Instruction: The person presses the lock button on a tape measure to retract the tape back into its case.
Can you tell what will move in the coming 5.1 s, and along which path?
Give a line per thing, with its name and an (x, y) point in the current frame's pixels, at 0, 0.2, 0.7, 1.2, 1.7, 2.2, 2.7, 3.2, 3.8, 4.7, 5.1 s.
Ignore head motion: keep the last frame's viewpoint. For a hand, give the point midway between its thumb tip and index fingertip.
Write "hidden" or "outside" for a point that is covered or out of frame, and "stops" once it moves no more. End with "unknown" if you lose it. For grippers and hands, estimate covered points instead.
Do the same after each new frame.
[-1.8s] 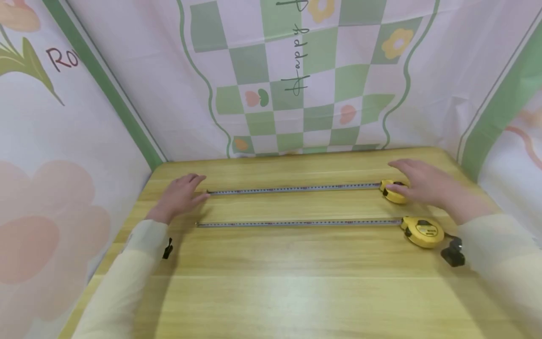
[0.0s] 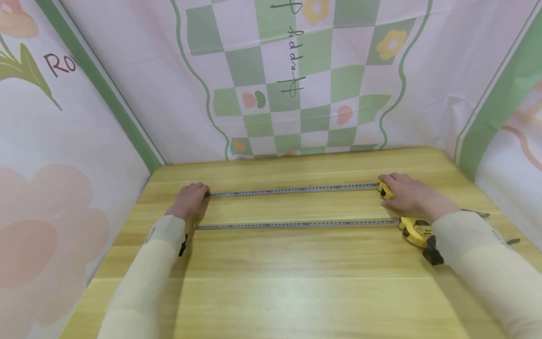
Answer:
yellow tape measure: (388, 190) (388, 190) (388, 190) (388, 190) (389, 190) (391, 188) (396, 180) (399, 173) (403, 168) stops
left hand: (220, 198) (221, 198) (220, 198) (219, 196) (218, 193) (218, 191) (217, 185) (214, 180) (211, 176) stops
right hand: (390, 189) (390, 189) (391, 189) (391, 189) (394, 189) (397, 186) (402, 178) (405, 172) stops

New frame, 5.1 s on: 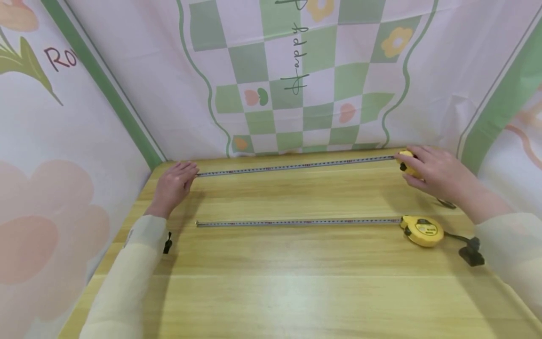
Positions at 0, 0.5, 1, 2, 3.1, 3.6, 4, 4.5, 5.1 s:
left hand: (209, 173) (209, 173) (211, 174) (211, 174) (209, 174) (210, 173) (212, 172) (215, 170) (219, 171)

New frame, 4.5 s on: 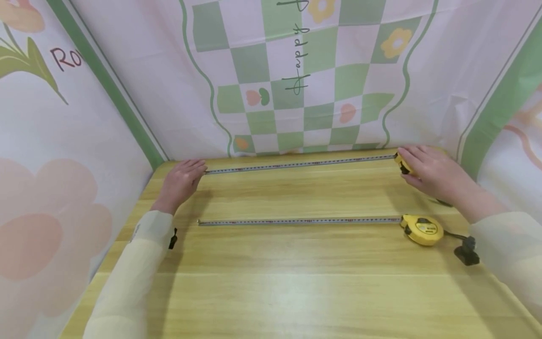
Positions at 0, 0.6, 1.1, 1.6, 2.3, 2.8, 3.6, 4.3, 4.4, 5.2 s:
yellow tape measure: (406, 164) (403, 164) (400, 164) (397, 165) (394, 164) (391, 165) (385, 166) (381, 166) (380, 166) (374, 166)
left hand: (217, 169) (221, 170) (224, 170) (226, 170) (229, 169) (232, 169) (237, 169) (240, 170) (240, 169) (244, 169)
right hand: (411, 163) (408, 163) (405, 163) (403, 164) (400, 163) (398, 163) (392, 165) (386, 164) (385, 165) (379, 165)

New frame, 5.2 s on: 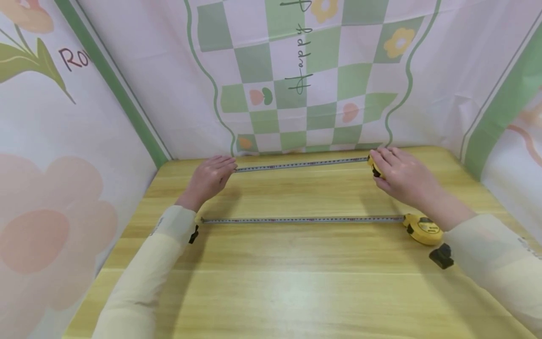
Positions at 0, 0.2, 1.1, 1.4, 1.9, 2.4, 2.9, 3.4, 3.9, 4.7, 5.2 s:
yellow tape measure: (376, 166) (375, 166) (367, 167) (366, 168) (362, 168) (360, 168) (357, 168) (355, 168) (352, 168) (348, 167) (345, 168)
left hand: (247, 168) (248, 168) (254, 167) (256, 167) (258, 166) (259, 166) (261, 167) (267, 167) (271, 165) (275, 164) (278, 164)
right hand: (381, 164) (383, 166) (374, 167) (373, 168) (369, 167) (367, 167) (365, 166) (363, 167) (359, 167) (355, 166) (352, 166)

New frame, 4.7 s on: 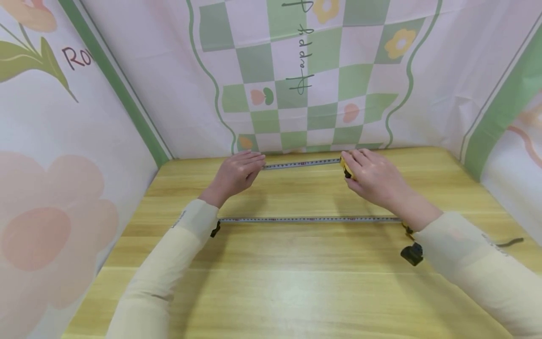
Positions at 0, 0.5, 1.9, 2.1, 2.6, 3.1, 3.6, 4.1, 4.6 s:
yellow tape measure: (348, 168) (345, 168) (329, 168) (327, 168) (323, 168) (320, 169) (315, 169) (312, 170) (311, 171)
left hand: (275, 164) (279, 164) (289, 164) (289, 164) (292, 163) (296, 163) (300, 162) (302, 162) unknown
right hand: (356, 166) (352, 166) (337, 167) (335, 167) (331, 167) (328, 168) (322, 168) stops

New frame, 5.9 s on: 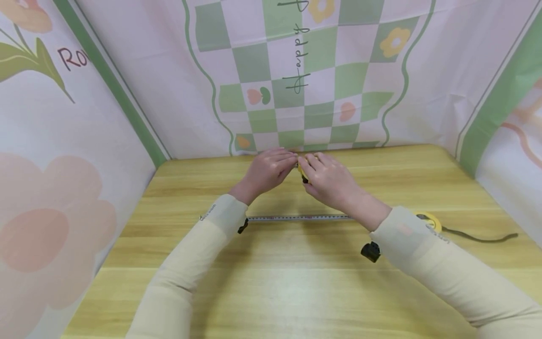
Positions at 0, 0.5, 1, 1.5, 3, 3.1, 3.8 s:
left hand: (308, 162) (308, 162) (313, 162) (316, 171) (311, 173) stops

